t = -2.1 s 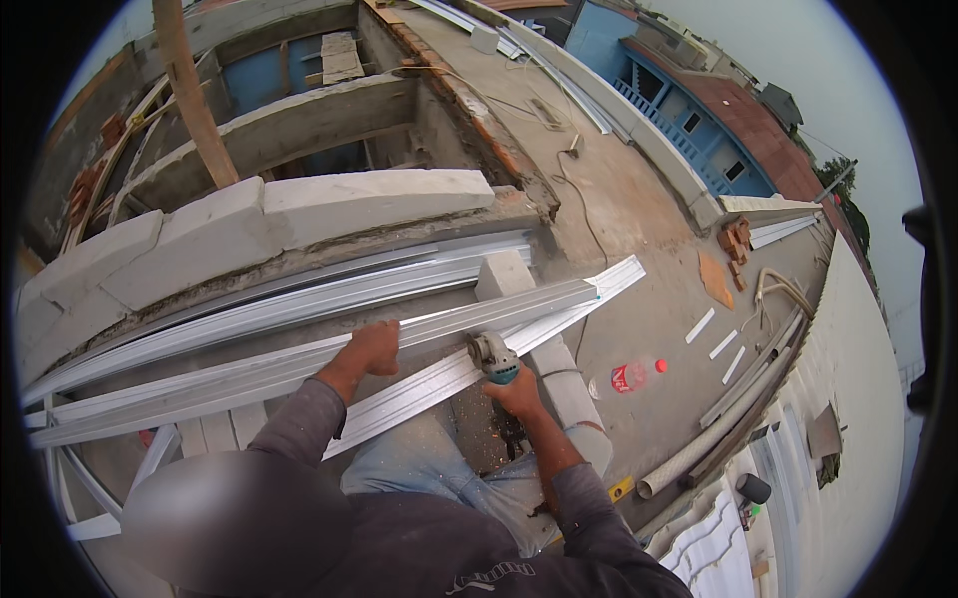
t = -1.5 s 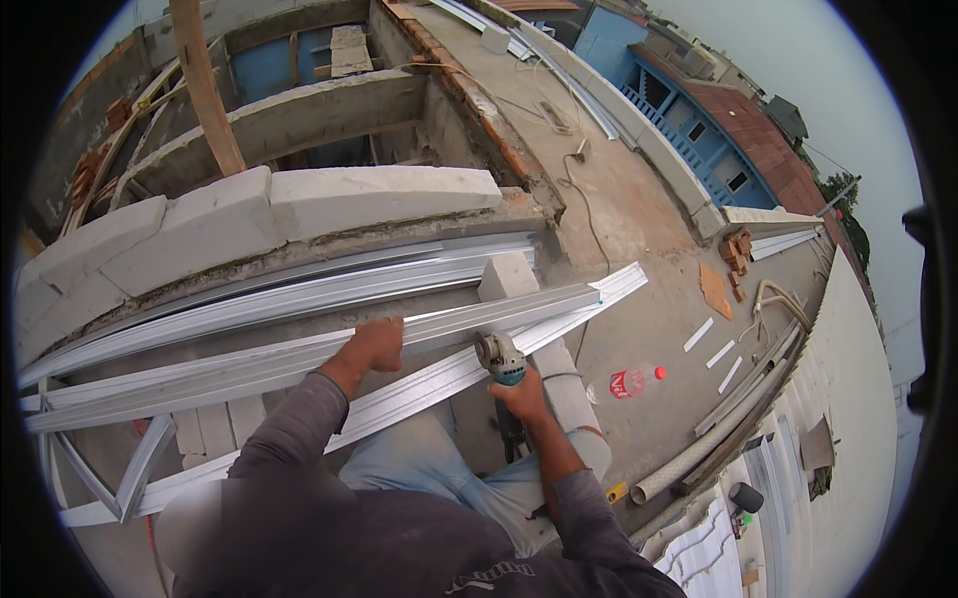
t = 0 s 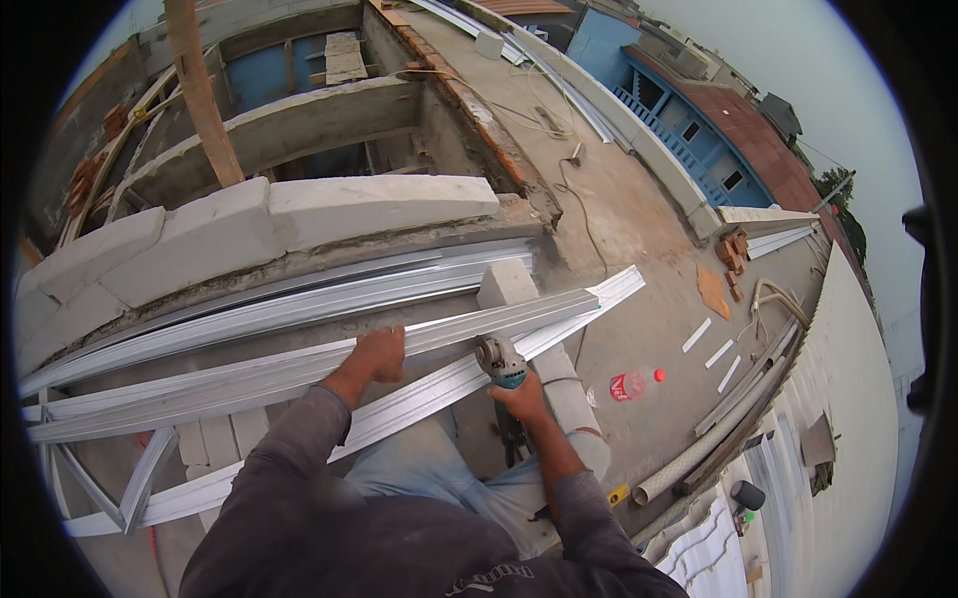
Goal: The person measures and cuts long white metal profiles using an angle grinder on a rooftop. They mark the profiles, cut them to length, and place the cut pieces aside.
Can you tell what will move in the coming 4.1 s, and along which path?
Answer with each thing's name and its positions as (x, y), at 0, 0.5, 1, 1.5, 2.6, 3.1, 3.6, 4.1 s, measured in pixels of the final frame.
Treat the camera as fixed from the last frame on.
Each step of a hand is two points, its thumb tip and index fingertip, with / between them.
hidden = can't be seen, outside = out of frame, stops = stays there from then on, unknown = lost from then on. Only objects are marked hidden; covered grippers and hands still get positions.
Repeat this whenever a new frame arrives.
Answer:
teal angle grinder: (507, 383) (523, 411) (588, 434) (699, 380) (588, 308) (449, 430) (441, 417) (444, 415)
long white metal profile: (344, 357) (402, 353) (402, 350) (408, 353) (553, 258) (387, 362) (394, 368) (394, 369)
left hand: (396, 371)/(395, 338) (380, 391)/(376, 339) (365, 386)/(358, 342) (350, 397)/(351, 347) (432, 260)/(460, 190) (353, 399)/(344, 346) (353, 411)/(365, 358) (355, 413)/(365, 360)
right hand: (491, 388)/(500, 375) (536, 388)/(527, 389) (599, 415)/(596, 414) (716, 364)/(713, 371) (601, 283)/(584, 294) (443, 411)/(445, 420) (435, 398)/(438, 411) (439, 397)/(440, 406)

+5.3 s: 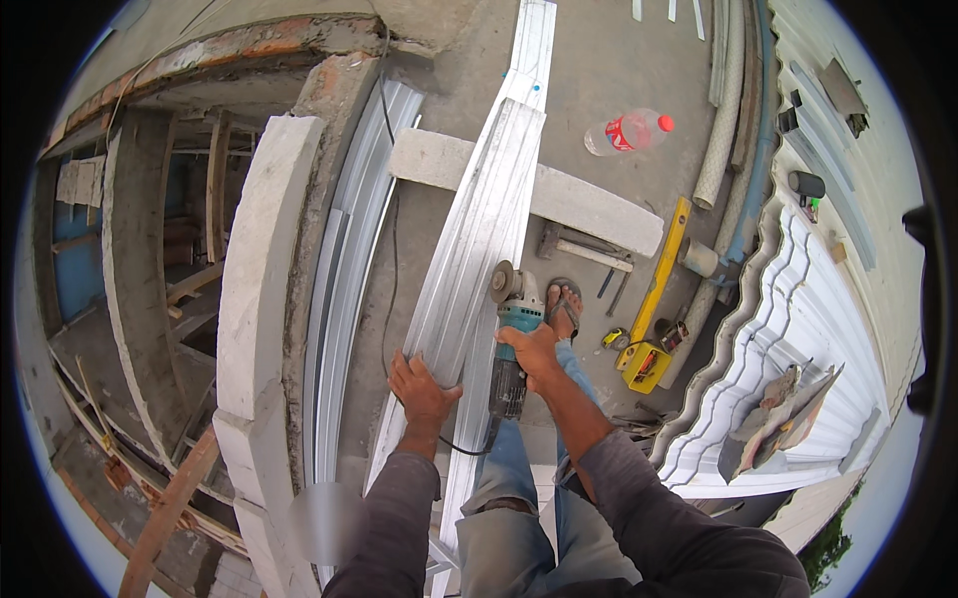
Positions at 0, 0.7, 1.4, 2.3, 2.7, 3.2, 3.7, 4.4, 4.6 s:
left hand: (458, 389)/(415, 354) (458, 389)/(416, 355) (458, 390)/(417, 355) (456, 380)/(416, 352) (455, 381)/(416, 354) (437, 370)/(417, 354) stops

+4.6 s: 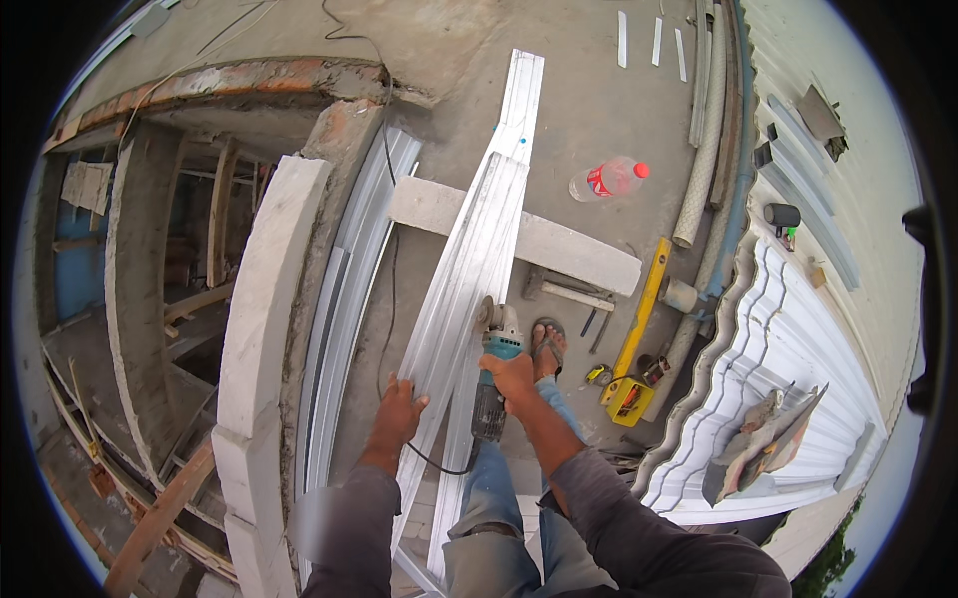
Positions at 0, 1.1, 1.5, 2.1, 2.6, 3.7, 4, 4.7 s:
teal angle grinder: (495, 368) (503, 348) (503, 347) (503, 344) (509, 326) (512, 317) (515, 306) (519, 300)
right hand: (481, 362)/(489, 362) (488, 339)/(495, 341) (487, 338)/(495, 340) (486, 334)/(499, 335) (495, 318)/(502, 318) (496, 311)/(504, 310) (503, 297)/(509, 298) (506, 292)/(512, 292)

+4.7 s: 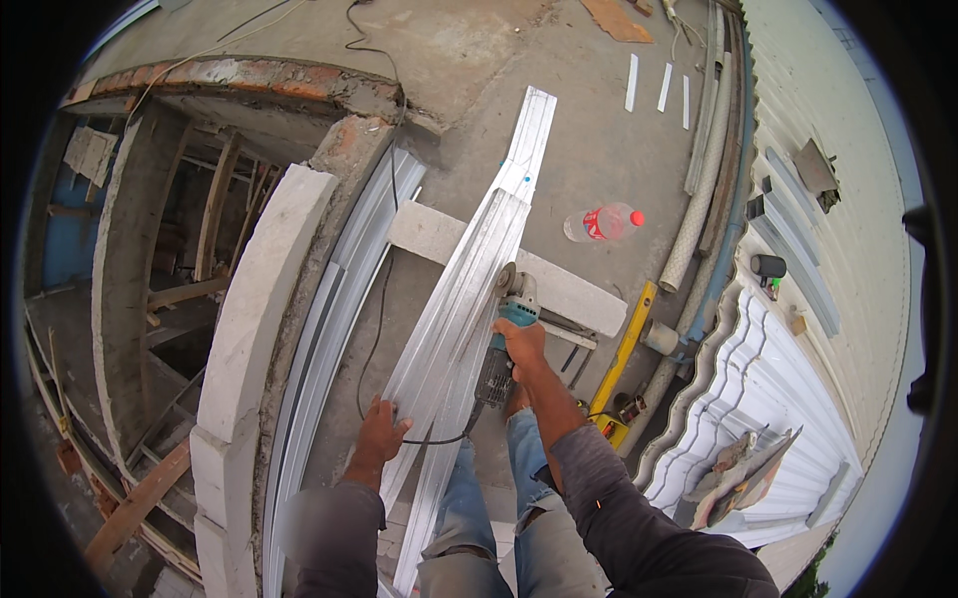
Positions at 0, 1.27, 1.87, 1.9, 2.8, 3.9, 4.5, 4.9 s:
teal angle grinder: (507, 333) (515, 318) (518, 315) (517, 314) (520, 307) (528, 294) (533, 279) (533, 278)
right hand: (495, 325)/(501, 325) (502, 308)/(508, 309) (506, 303)/(512, 304) (506, 303)/(512, 305) (507, 298)/(512, 299) (516, 281)/(522, 281) (521, 269)/(527, 271) (522, 268)/(526, 269)

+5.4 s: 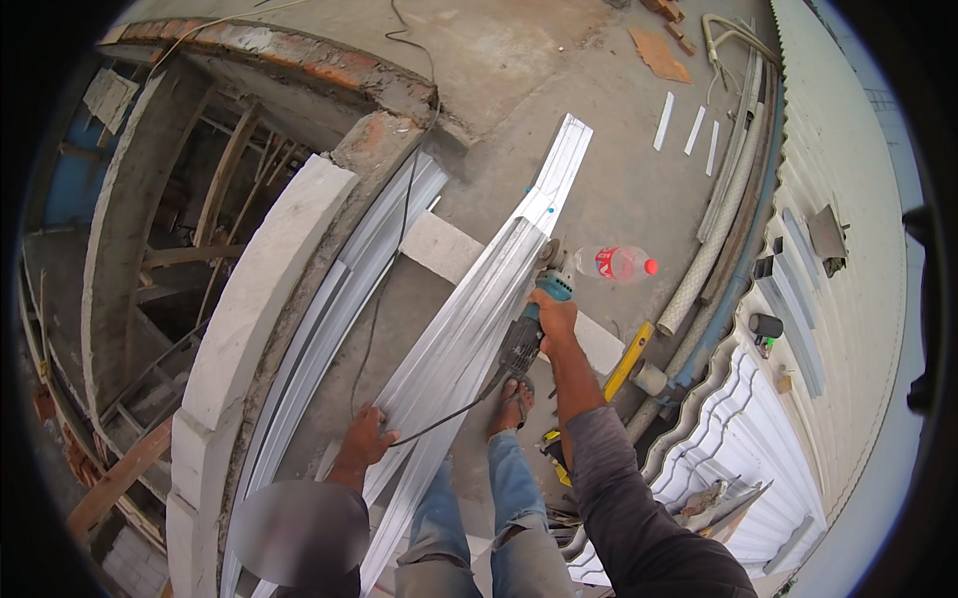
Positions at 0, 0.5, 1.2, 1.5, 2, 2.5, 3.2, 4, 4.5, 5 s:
teal angle grinder: (542, 305) (544, 302) (611, 319) (616, 365) (613, 387) (600, 435) (595, 457) (601, 456) stops
long white metal profile: (407, 390) (410, 389) (413, 383) (404, 401) (393, 402) (429, 383) (451, 387) (411, 399) (421, 403) (446, 420)
thin white metal strip: hidden hidden hidden hidden hidden hidden hidden (437, 266) (448, 291) (437, 318)
left hand: (396, 435)/(379, 418) (398, 436)/(381, 420) (438, 417)/(407, 381) (427, 429)/(393, 388) (421, 422)/(385, 390) (472, 346)/(433, 300) (509, 293)/(507, 284) (469, 318)/(464, 312) (492, 337)/(488, 332) (494, 332)/(489, 330)
right hand: (531, 294)/(535, 295) (533, 290)/(540, 292) (603, 309)/(604, 307) (612, 354)/(609, 353) (608, 378)/(603, 376) (601, 426)/(594, 423) (598, 447)/(593, 446) (603, 449)/(598, 447) (613, 450)/(606, 447) (610, 444)/(605, 442)

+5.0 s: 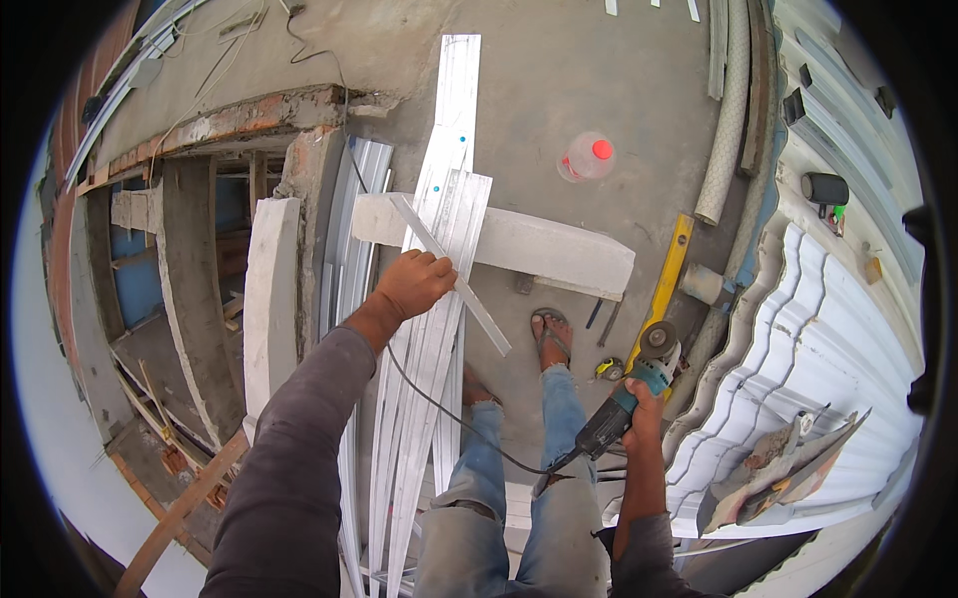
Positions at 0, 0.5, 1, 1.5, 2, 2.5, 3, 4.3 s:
teal angle grinder: (630, 393) (639, 394) (635, 418) (627, 314) (590, 233) (592, 230) (593, 222) (629, 411)
long white metal profile: (421, 381) (440, 371) (440, 371) (440, 371) (448, 379) (447, 385) (449, 386) (436, 383)
thin white metal strip: (451, 275) (371, 266) (516, 78) outside stops
left hand: (448, 284)/(442, 284) (357, 286)/(347, 278) (491, 67)/(488, 17) (432, 420)/(392, 396) (462, 423)/(432, 402) (464, 421)/(435, 404) (465, 421)/(437, 401) (581, 480)/(567, 474)
right hand: (631, 382)/(631, 378) (637, 386)/(636, 381) (630, 409)/(633, 402) (610, 313)/(617, 300) (572, 239)/(581, 221) (571, 235)/(583, 216) (573, 229)/(583, 211) (643, 392)/(628, 385)

